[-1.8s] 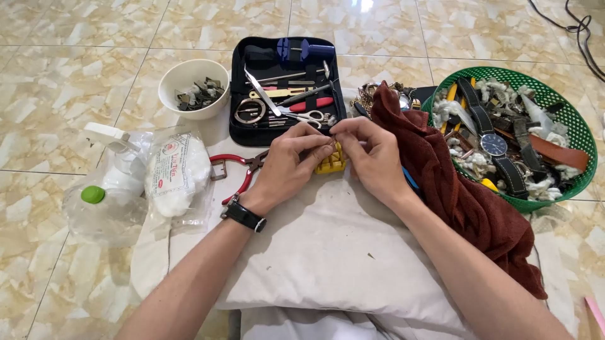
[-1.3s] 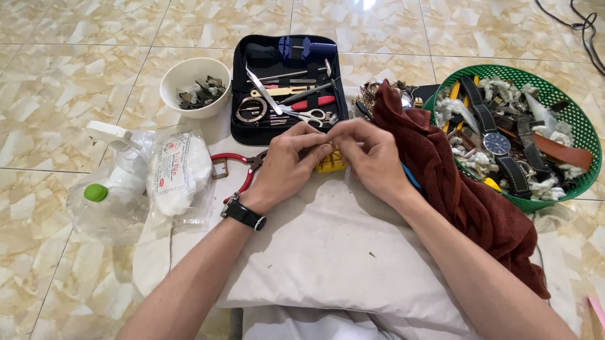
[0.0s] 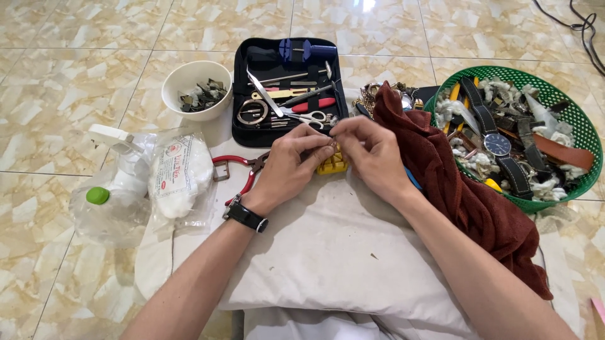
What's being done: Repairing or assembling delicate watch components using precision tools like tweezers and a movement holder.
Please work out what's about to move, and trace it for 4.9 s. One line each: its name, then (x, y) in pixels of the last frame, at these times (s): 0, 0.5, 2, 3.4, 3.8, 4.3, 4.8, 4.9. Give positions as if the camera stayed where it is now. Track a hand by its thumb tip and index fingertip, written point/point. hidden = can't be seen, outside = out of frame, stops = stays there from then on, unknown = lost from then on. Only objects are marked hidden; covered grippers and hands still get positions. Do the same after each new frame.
right hand: (341, 138)/(331, 131) (341, 141)/(332, 136) (337, 140)/(328, 134) (348, 131)/(342, 123) stops

